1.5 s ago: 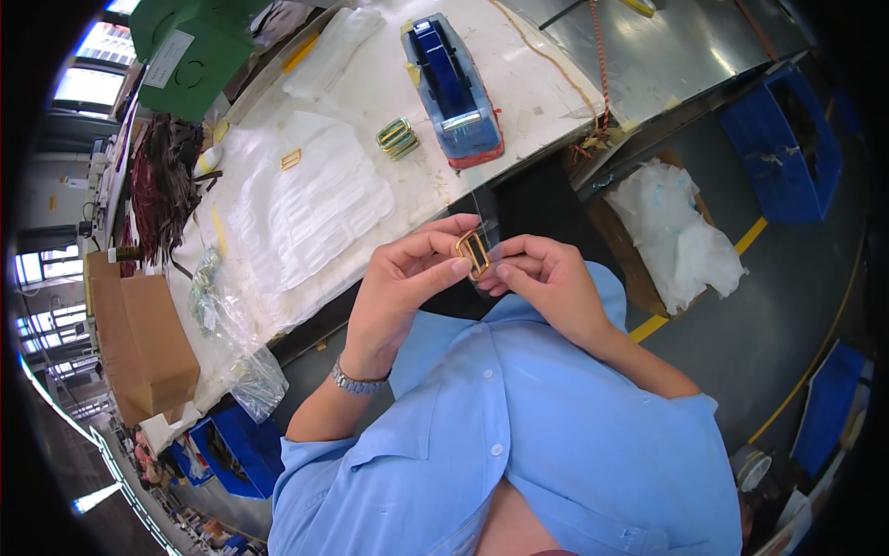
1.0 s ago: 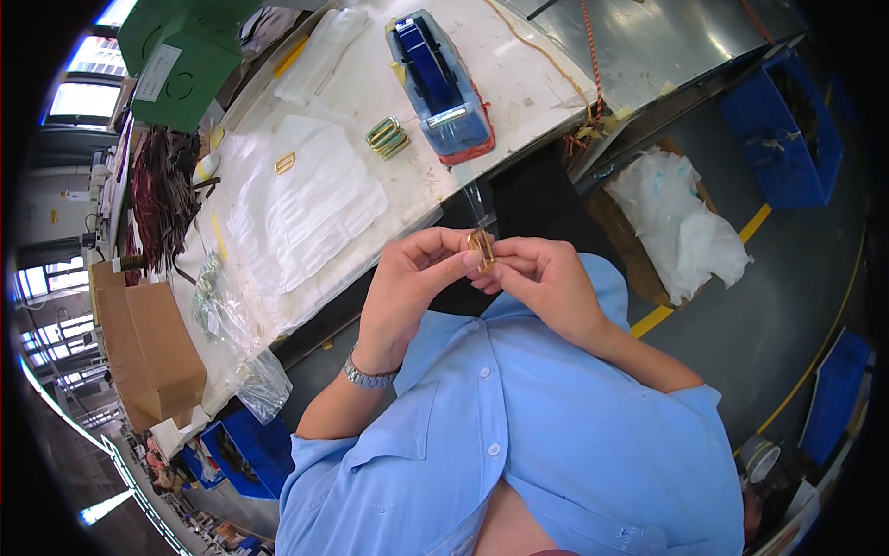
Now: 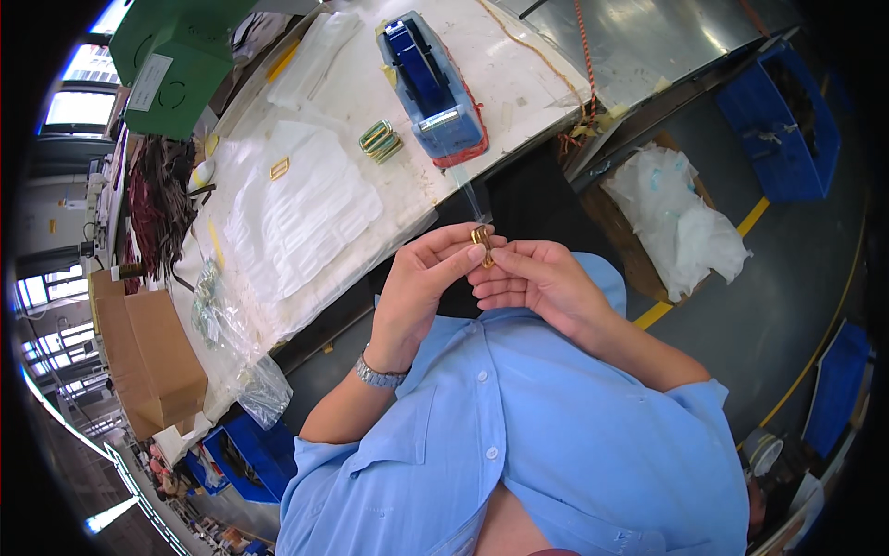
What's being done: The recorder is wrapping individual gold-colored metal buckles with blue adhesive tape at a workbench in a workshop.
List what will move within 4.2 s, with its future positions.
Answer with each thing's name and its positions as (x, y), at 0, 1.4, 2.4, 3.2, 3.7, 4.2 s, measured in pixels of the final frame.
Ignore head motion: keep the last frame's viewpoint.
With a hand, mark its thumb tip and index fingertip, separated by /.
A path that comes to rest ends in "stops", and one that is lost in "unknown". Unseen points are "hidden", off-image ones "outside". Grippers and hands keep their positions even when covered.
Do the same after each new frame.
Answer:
gold metal buckle: (482, 246) (475, 223) (454, 185) (452, 164) (450, 161) (466, 194)
left hand: (477, 245)/(484, 228) (459, 248)/(456, 235) (453, 176)/(453, 200) (445, 199)/(445, 180) (449, 185)/(449, 176) (466, 214)/(467, 207)
right hand: (499, 249)/(479, 259) (471, 239)/(467, 205) (462, 213)/(456, 174) (445, 183)/(449, 171) (445, 169)/(447, 170) (473, 198)/(468, 209)

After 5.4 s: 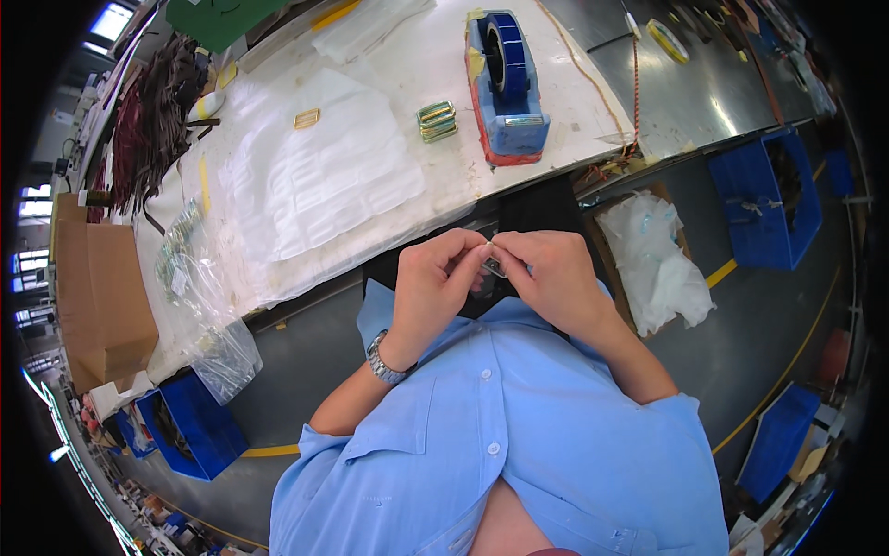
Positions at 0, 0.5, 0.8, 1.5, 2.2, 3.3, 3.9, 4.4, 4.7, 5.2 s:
gold metal buckle: (493, 263) (484, 276) (481, 261) (433, 115) stops
gold metal buckle: (307, 118) (307, 118) (307, 118) (307, 118) (307, 118) (307, 118) (313, 119) (296, 101) (478, 252) (517, 253)
left hand: (487, 246)/(486, 250) (479, 287)/(489, 251) (470, 276)/(473, 247) (428, 129)/(412, 110) (428, 125)/(417, 97) (508, 61)/(498, 18) (309, 123)/(308, 117) (288, 111)/(288, 110) (466, 257)/(470, 250) (512, 255)/(518, 252)
right hand: (501, 253)/(499, 245) (491, 262)/(488, 261) (505, 235)/(483, 243) (509, 310)/(482, 285) (613, 243)/(594, 194) (521, 258)/(522, 260) (523, 268)/(518, 269) (521, 263)/(514, 268) (525, 266)/(517, 263) (525, 271)/(515, 260)

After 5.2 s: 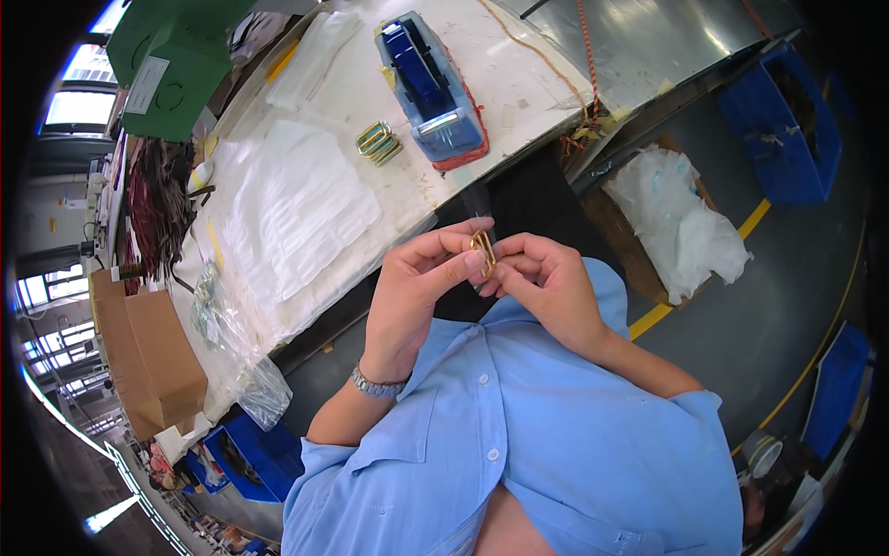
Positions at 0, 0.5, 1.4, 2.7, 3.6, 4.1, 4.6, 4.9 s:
gold metal buckle: (483, 253) (484, 245) (485, 240) (482, 219) (464, 188) (461, 179) (458, 163) (451, 159)
strip of translucent blue tape: (478, 203) (471, 197) (475, 195) (472, 185) (458, 159) hidden hidden hidden
left hand: (474, 258)/(482, 252) (476, 241)/(482, 240) (475, 235)/(487, 229) (470, 250)/(466, 231) (463, 179)/(464, 197) (453, 165)/(450, 192) (457, 202)/(453, 182) (466, 193)/(464, 184)
right hand: (498, 269)/(487, 259) (502, 251)/(484, 253) (501, 249)/(480, 260) (480, 233)/(473, 206) (473, 233)/(467, 193) (460, 204)/(458, 158) (454, 179)/(455, 169) (454, 167)/(447, 173)

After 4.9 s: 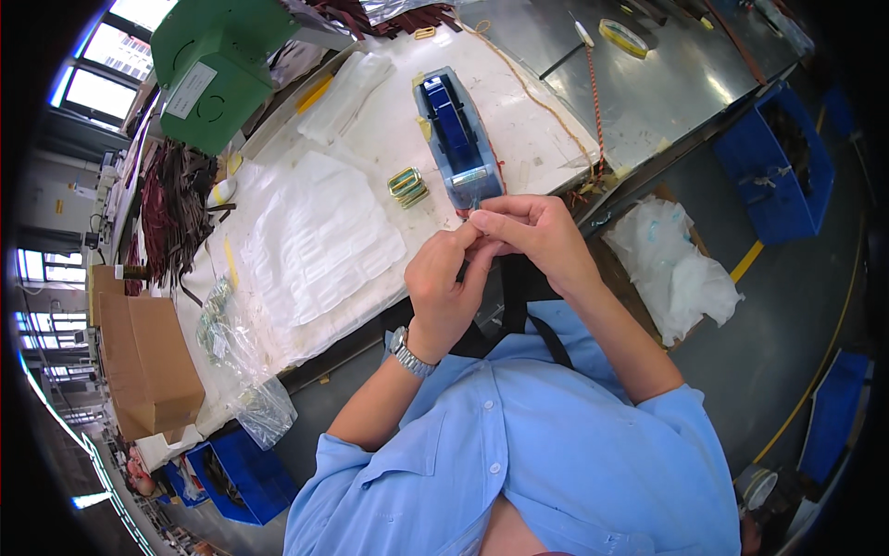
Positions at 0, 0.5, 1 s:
gold metal buckle: (475, 208) (488, 240) (500, 272)
left hand: (485, 240)/(484, 231) (493, 222)/(495, 217) (485, 269)/(497, 274)
right hand: (478, 216)/(469, 220) (497, 199)/(486, 209) (511, 262)/(505, 247)

